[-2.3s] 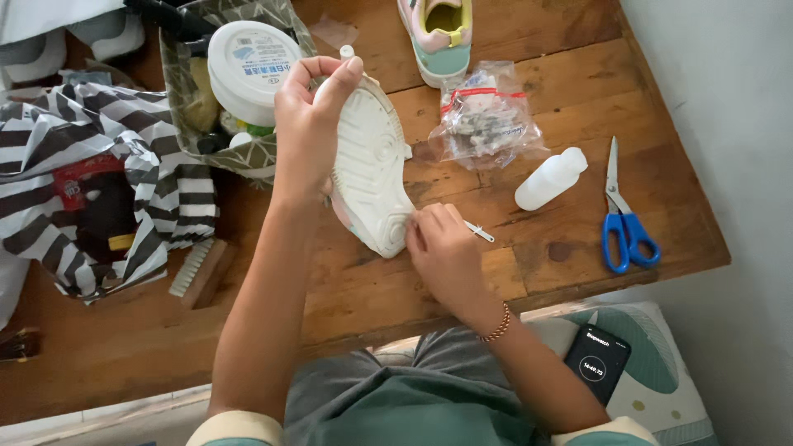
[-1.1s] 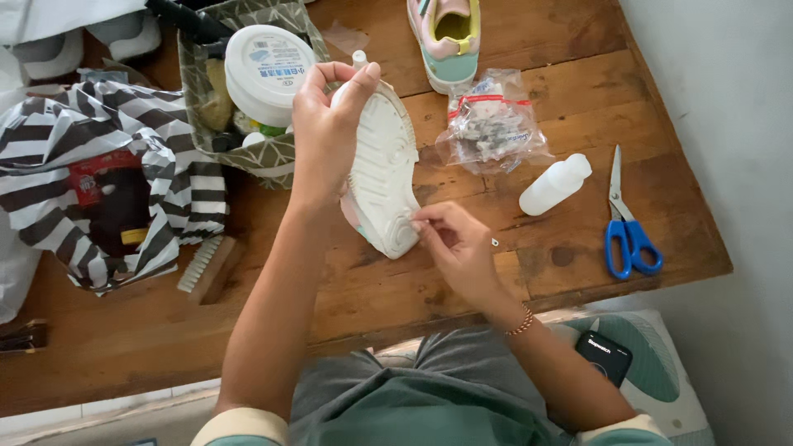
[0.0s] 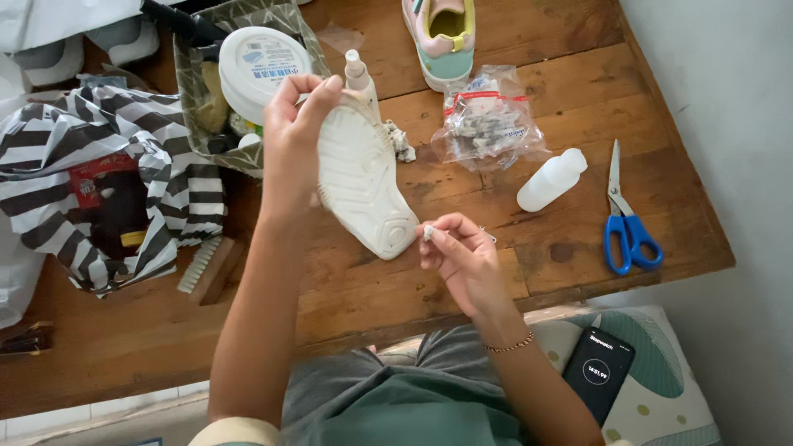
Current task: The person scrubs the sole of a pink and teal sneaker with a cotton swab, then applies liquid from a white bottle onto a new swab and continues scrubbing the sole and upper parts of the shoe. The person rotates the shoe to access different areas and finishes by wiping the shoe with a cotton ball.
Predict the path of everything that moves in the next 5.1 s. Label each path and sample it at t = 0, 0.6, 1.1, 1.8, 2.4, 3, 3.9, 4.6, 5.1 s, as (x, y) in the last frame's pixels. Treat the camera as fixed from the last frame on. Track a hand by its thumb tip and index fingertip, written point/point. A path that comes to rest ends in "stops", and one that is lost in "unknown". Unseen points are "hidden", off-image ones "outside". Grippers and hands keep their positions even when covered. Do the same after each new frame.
pink and teal sneaker: (363, 173) (349, 195) (356, 203) (349, 202) (359, 202) (359, 212) (330, 257) (357, 246) (367, 244)
small white cotton wad: (428, 232) (428, 219) (396, 215) (384, 220) (418, 195) (398, 213) (402, 271) (441, 276) (457, 273)
left hand: (335, 80)/(326, 98) (313, 120)/(305, 119) (338, 133)/(327, 132) (326, 136)/(316, 140) (335, 132)/(326, 129) (336, 158)/(334, 143) (332, 316)/(302, 270) (398, 316)/(390, 312) (385, 324)/(404, 309)
right hand: (436, 236)/(435, 233) (435, 222)/(434, 215) (393, 226)/(402, 212) (380, 220)/(382, 220) (419, 199)/(425, 195) (398, 211)/(398, 211) (408, 275)/(405, 266) (454, 282)/(447, 275) (463, 285)/(458, 250)

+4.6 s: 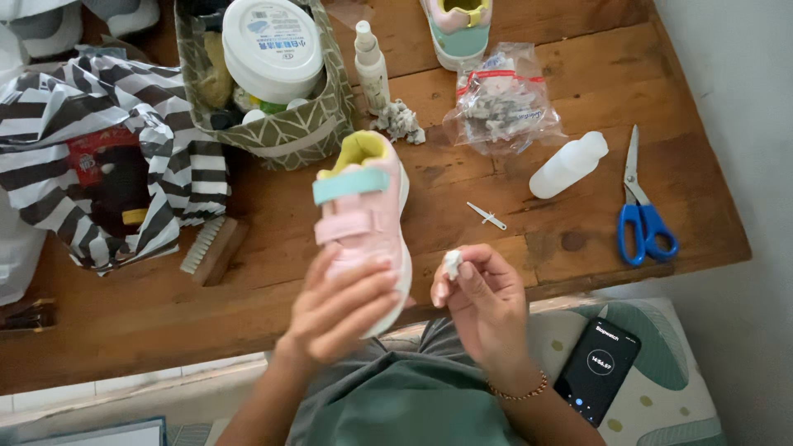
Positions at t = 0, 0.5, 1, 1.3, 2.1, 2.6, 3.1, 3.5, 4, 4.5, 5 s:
pink and teal sneaker: (365, 229) (374, 227) (376, 214) (383, 215) stops
small white cotton wad: (452, 263) (469, 260) (484, 165) hidden hidden hidden hidden hidden hidden hidden hidden
white cotton wad: hidden hidden hidden hidden hidden hidden hidden (497, 152) (500, 180) (492, 207) (479, 206)
clear zip bag of cotton: (502, 100) (502, 100) (502, 100) (502, 100) (521, 114) (511, 116) (511, 114) (511, 112) (493, 118) stops
left hand: (406, 303)/(398, 298) (392, 310)/(411, 296) (423, 327)/(410, 290) (479, 193)/(501, 123) (488, 98)/(486, 105) (491, 107)/(491, 108) (485, 106)/(494, 102) (487, 136)/(498, 98) (497, 194)/(496, 138) (488, 218)/(494, 165) (483, 220)/(481, 165)
right hand: (465, 269)/(458, 262) (475, 273)/(470, 236) (482, 196)/(481, 184) (496, 202)/(486, 195) (494, 183)/(503, 136) (484, 173)/(497, 152) (486, 169)/(509, 127) (494, 192)/(518, 147) (498, 227)/(507, 188) (510, 206)/(510, 194) (489, 209)/(497, 200)

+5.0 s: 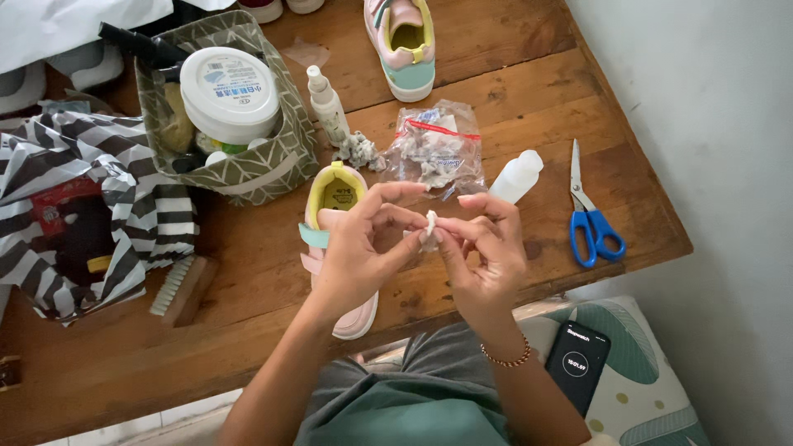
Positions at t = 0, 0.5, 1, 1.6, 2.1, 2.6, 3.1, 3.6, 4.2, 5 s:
white cotton wad: (429, 227) (427, 230) (410, 225) (420, 231) (424, 215) (428, 205) (430, 210) (436, 215) (429, 211) (442, 217)
white plastic bottle: (515, 177) (515, 177) (515, 177) (515, 177) (515, 177) (515, 177) (482, 174) (479, 161) (514, 181) (515, 186)
left hand: (433, 239)/(426, 189) (426, 239)/(420, 189) (405, 228)/(398, 189) (416, 230)/(410, 191) (404, 212)/(400, 209) (411, 210)/(410, 193) (411, 212)/(420, 196) (407, 212)/(416, 194) (407, 211)/(413, 193) (434, 234)/(431, 219)
right hand: (438, 228)/(444, 219) (442, 225)/(443, 221) (475, 215)/(465, 239) (428, 231)/(428, 223) (449, 222)/(447, 214) (493, 203)/(552, 161) (479, 184)/(466, 167) (489, 184)/(437, 181) (504, 191)/(534, 160) (447, 233)/(451, 221)

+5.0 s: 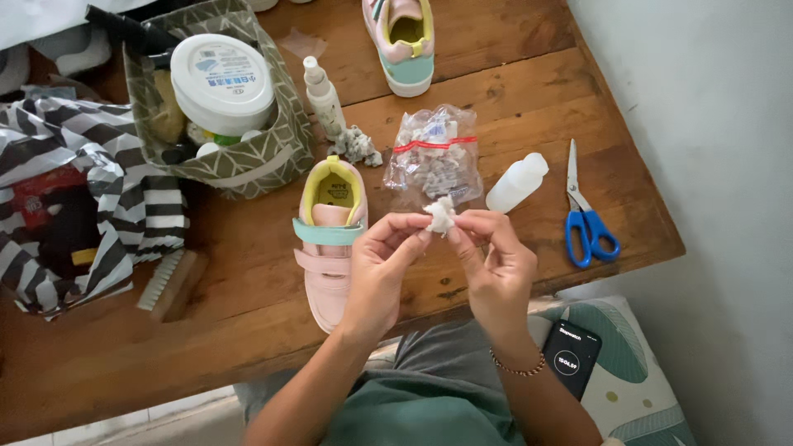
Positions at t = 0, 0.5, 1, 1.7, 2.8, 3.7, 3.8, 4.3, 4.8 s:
pink and teal sneaker: (332, 244) (332, 244) (332, 244) (324, 244) (339, 285) (355, 288) stops
white cotton wad: (440, 214) (449, 250) (462, 243) (425, 268) (372, 331) (386, 348) (388, 338) (398, 338) (401, 343)
left hand: (431, 232)/(429, 216) (442, 247)/(439, 238) (400, 259)/(386, 231) (365, 316)/(329, 265) (364, 341)/(353, 305) (368, 342)/(381, 310) (368, 342)/(380, 309) (383, 339)/(390, 306) (389, 337)/(383, 303)
right hand: (445, 231)/(450, 219) (465, 247)/(457, 247) (475, 242)/(472, 234) (431, 275)/(431, 269) (390, 359)/(373, 345) (406, 378)/(392, 362) (409, 370)/(394, 358) (411, 373)/(403, 355) (418, 382)/(402, 363)

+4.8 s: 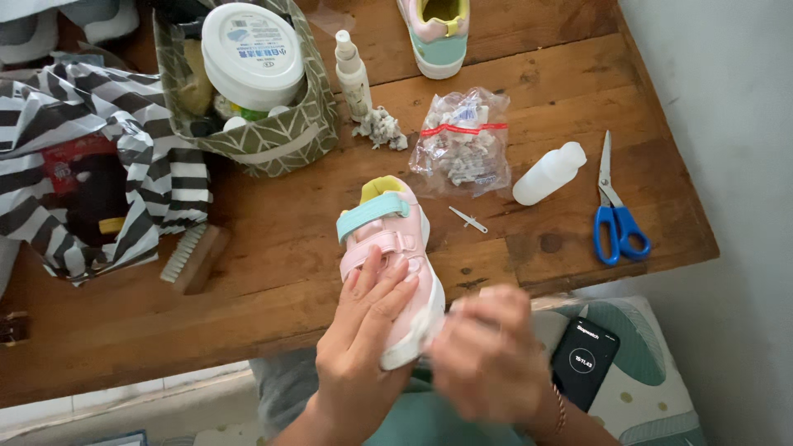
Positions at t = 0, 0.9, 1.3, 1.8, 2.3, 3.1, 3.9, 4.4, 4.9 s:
pink and teal sneaker: (392, 268) (366, 276) (365, 275) (363, 271) (354, 269) (346, 271) stops
white cotton wad: (429, 327) (395, 288) (397, 305) (377, 338) (385, 263) (376, 262) (368, 291) (368, 279) (369, 264)
left hand: (415, 320)/(411, 285) (373, 347)/(362, 313) (376, 346)/(361, 312) (376, 340)/(356, 304) (356, 343)/(334, 309) (342, 341)/(318, 309) (342, 343)/(318, 313) stops
right hand: (445, 368)/(428, 347) (402, 307)/(398, 295) (405, 329)/(400, 323) (397, 374)/(375, 354) (396, 280)/(387, 273) (388, 281)/(378, 270) (383, 306)/(371, 294) (381, 292)/(372, 282) (382, 282)/(369, 274)

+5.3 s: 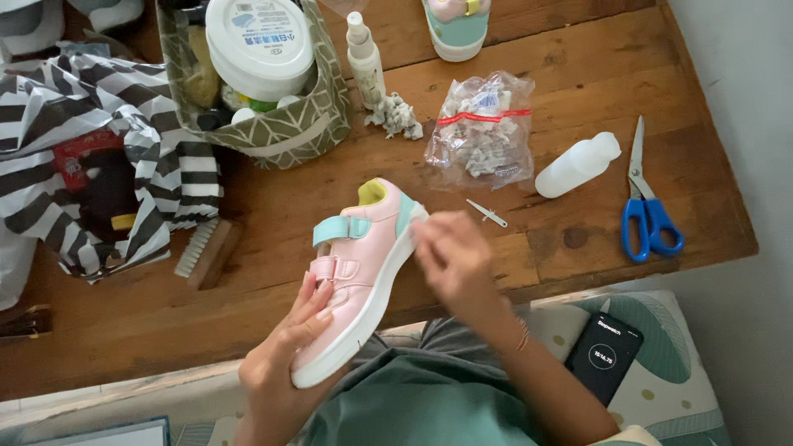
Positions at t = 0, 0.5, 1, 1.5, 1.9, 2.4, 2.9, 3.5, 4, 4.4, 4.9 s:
pink and teal sneaker: (358, 278) (359, 278) (362, 278) (349, 256) (352, 249) (402, 258) (437, 280) (421, 280) (406, 282) (399, 260) (381, 298)
white cotton wad: (418, 219) (414, 229) (417, 236) (460, 270) (476, 294) (539, 258) (453, 233) (455, 251) (406, 267) (461, 211) (412, 203)
left hand: (355, 352)/(332, 324) (358, 350)/(333, 321) (360, 349)/(335, 323) (281, 332)/(323, 292) (317, 318)/(332, 280) (412, 287)/(285, 212) (462, 292)/(387, 222) (412, 309)/(406, 252) (409, 302)/(404, 252) (373, 262)/(365, 189) (352, 224)/(377, 188)
right hand: (415, 237)/(413, 225) (413, 247)/(412, 238) (423, 250)/(417, 243) (486, 281)/(473, 265) (489, 293)/(483, 298) (537, 282)/(557, 271) (467, 251)/(459, 246) (472, 280)/(454, 268) (427, 307)/(409, 291) (473, 253)/(464, 229) (426, 242)/(406, 228)

